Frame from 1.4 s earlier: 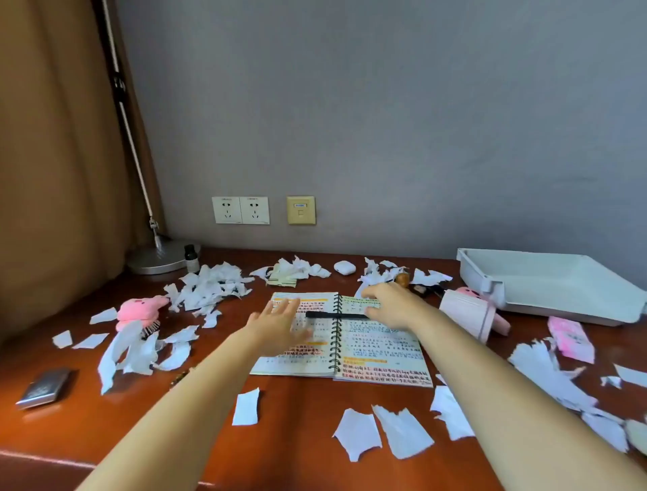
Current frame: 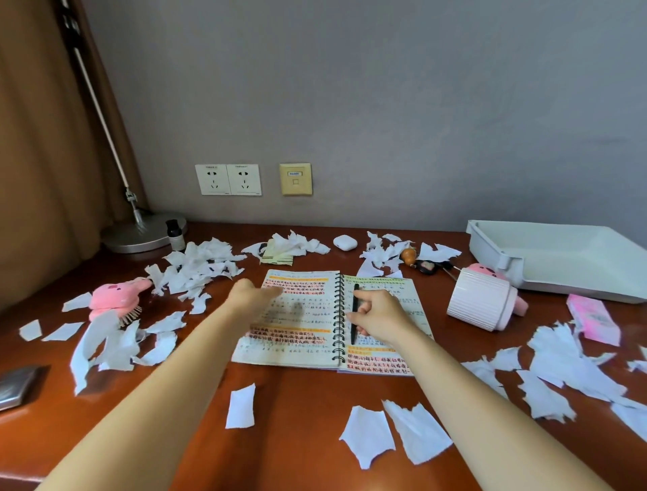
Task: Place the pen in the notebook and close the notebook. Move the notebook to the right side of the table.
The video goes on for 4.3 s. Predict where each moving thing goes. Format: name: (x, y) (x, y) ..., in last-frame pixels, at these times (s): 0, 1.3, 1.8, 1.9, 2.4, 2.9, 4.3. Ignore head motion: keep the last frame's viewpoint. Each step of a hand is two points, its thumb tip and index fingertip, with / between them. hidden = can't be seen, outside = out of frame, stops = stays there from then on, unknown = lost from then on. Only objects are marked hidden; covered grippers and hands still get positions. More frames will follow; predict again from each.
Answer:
spiral notebook: (337, 322) (366, 307) (363, 317) (363, 318) (362, 317) (368, 306) outside
left hand: (285, 288)/(255, 288) (380, 281)/(381, 286) (372, 323)/(365, 291) (370, 321)/(355, 284) (345, 292)/(299, 278) (357, 290)/(331, 281) outside
right hand: (347, 315)/(355, 287) (386, 261)/(378, 272) (383, 303)/(382, 284) (384, 303)/(382, 283) (381, 303)/(384, 284) (384, 298)/(386, 276) outside

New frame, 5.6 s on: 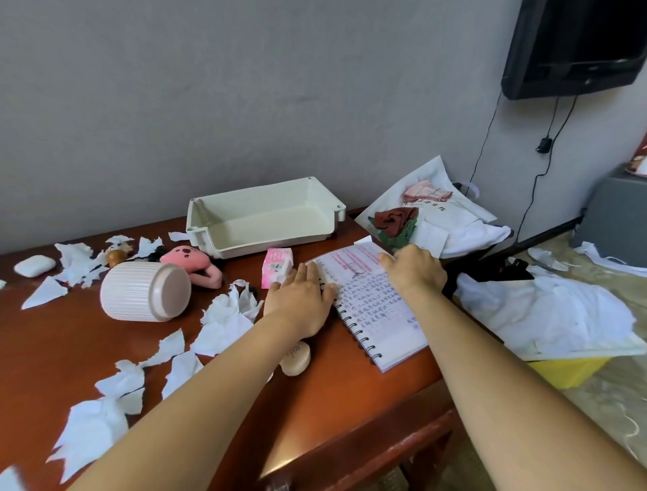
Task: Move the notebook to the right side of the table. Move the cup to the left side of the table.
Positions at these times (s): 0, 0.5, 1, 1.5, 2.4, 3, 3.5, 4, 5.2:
spiral notebook: (374, 302) (363, 303) (341, 299) (341, 299) (341, 299) (341, 299) (341, 299) (341, 299) hidden
pale pink ribbed mug: (145, 292) (145, 292) (145, 292) (145, 292) (143, 293) (98, 301) (108, 304) (109, 301) outside
small white paper scrap: (363, 241) (357, 243) (310, 249) hidden hidden hidden hidden hidden hidden
left hand: (335, 283)/(313, 258) (350, 294)/(324, 258) (338, 279)/(315, 260) (222, 269)/(209, 245) (115, 314)/(128, 311) (62, 301)/(67, 291) (74, 304)/(59, 262) (88, 300)/(99, 264) outside
right hand: (385, 251)/(399, 260) (360, 239)/(362, 242) (316, 241)/(310, 247) (239, 234)/(239, 238) (108, 313)/(109, 258) (69, 315)/(95, 281) (96, 323)/(110, 265) (88, 318)/(100, 267) outside

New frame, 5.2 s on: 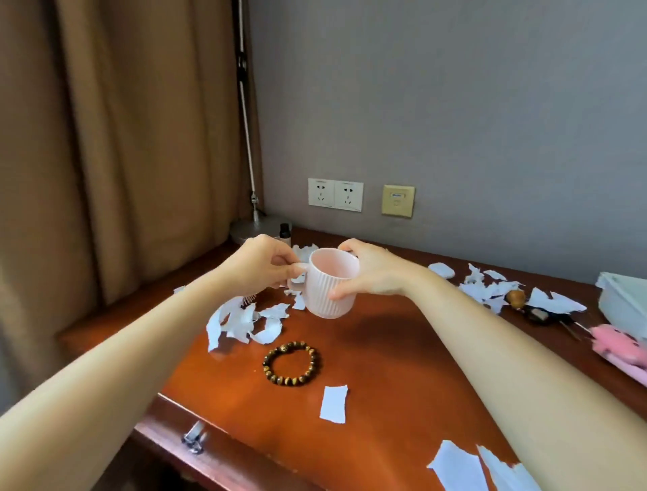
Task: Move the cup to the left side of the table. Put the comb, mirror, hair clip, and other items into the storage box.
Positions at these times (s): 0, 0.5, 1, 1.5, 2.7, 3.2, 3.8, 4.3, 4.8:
pale pink ribbed mug: (331, 282) (195, 243) (175, 259) (170, 259) (172, 262) (172, 262) (172, 262) hidden hidden
silver metal lighter: hidden (168, 334) (168, 334) (168, 334) (175, 327) (184, 306) (351, 276) (577, 292) outside
pink cartoon hairbrush: hidden (225, 285) (225, 285) (225, 285) (233, 286) (256, 262) (417, 249) outside outside
left hand: (304, 267)/(304, 266) (164, 239)/(167, 242) (149, 258)/(155, 266) (162, 270)/(160, 249) (187, 326)/(168, 325) (197, 290)/(193, 309) (351, 264)/(357, 273) (564, 280)/(568, 288) outside
right hand: (327, 293)/(333, 250) (196, 247)/(204, 207) (178, 266)/(185, 237) (190, 263)/(193, 240) (230, 285)/(233, 267) (256, 257)/(258, 235) (418, 243)/(412, 228) outside outside

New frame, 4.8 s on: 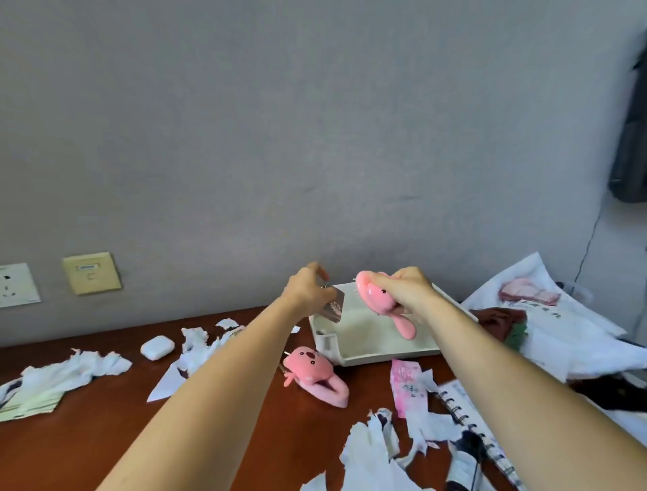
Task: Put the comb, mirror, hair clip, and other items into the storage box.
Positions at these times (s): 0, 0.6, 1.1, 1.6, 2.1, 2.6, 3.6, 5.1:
silver metal lighter: (332, 304) (332, 334) hidden hidden hidden hidden hidden hidden
pink cartoon hairbrush: (380, 298) (367, 327) (366, 327) (347, 331) (344, 324) stops
pink plush hair clip: (315, 374) (315, 374) (315, 374) (315, 374) (317, 374) (320, 375) (333, 330) (373, 334)
pink tissue packet: (408, 387) (408, 387) (408, 387) (408, 387) (408, 387) (403, 388) (410, 334) (404, 339)
left hand: (331, 288)/(327, 280) (338, 325)/(330, 316) (324, 326)/(323, 316) (323, 304)/(326, 302) (316, 364)/(294, 333) (329, 371)/(303, 347) (339, 335)/(321, 294) (391, 339)/(392, 309)
right hand: (360, 277)/(382, 290) (351, 308)/(368, 314) (350, 322)/(367, 329) (346, 310)/(359, 328) (388, 353)/(384, 356) (398, 389)/(414, 373) (418, 324)/(420, 313) (401, 321)/(407, 315)

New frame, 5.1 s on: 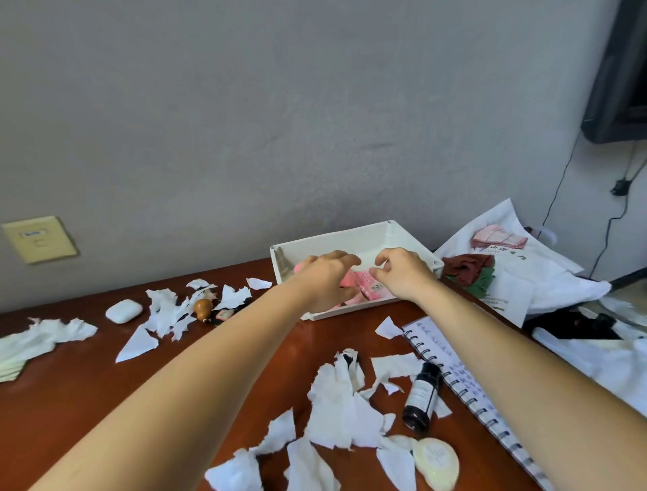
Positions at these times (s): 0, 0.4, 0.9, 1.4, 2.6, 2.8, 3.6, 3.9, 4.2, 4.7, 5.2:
cream oval compact: (437, 464) (437, 464) (435, 461) (430, 458) (383, 275) (394, 274) (396, 287) stops
dark bottle with white label: (422, 397) (422, 397) (414, 385) (411, 383) (418, 257) (419, 254) (414, 273) stops
left hand: (357, 286)/(359, 257) (371, 349)/(366, 315) (448, 477)/(428, 425) (458, 481)/(430, 420) (397, 279)/(380, 270) (404, 279)/(389, 267) (390, 268)/(383, 266) (368, 290)/(362, 285) (306, 357)/(306, 338) (249, 365)/(231, 337) (229, 325)/(209, 303)
right hand: (369, 268)/(375, 262) (393, 321)/(387, 312) (426, 391)/(405, 364) (424, 386)/(407, 355) (422, 243)/(426, 246) (418, 242)/(421, 241) (402, 252)/(396, 237) (383, 274)/(375, 265) (358, 341)/(346, 337) (318, 356)/(316, 349) (333, 349)/(310, 350)

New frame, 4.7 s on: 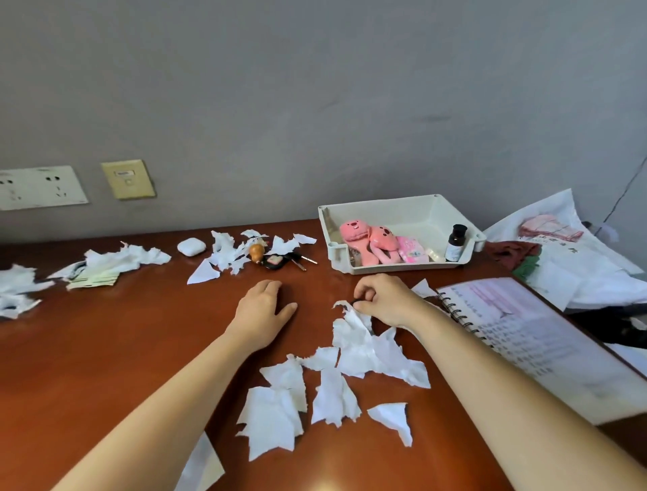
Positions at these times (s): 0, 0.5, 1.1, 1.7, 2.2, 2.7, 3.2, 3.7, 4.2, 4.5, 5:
key bunch with gourd charm: (275, 259) (276, 260) (276, 259) (273, 266) (275, 245) (360, 169) (415, 175) (404, 220) stops
single black-headed key: (378, 308) (378, 308) (367, 307) (359, 306) (367, 266) (411, 192) (435, 186) (436, 230) (442, 241) stops
left hand: (295, 301)/(280, 278) (280, 268)/(263, 248) (280, 263)/(261, 255) (267, 268)/(259, 260) (265, 215)/(264, 230) (345, 129)/(346, 140) (404, 149)/(405, 152) (395, 209)/(386, 217) (393, 211)/(382, 204) (355, 212)/(349, 195) (152, 230)/(145, 202)
right hand: (356, 302)/(354, 298) (370, 299)/(349, 297) (347, 312)/(331, 303) (351, 312)/(355, 311) (362, 263)/(364, 272) (405, 190)/(406, 193) (436, 181)/(429, 176) (437, 216)/(431, 217) (432, 210)/(430, 209) (392, 210)/(393, 210) (259, 231)/(260, 238)

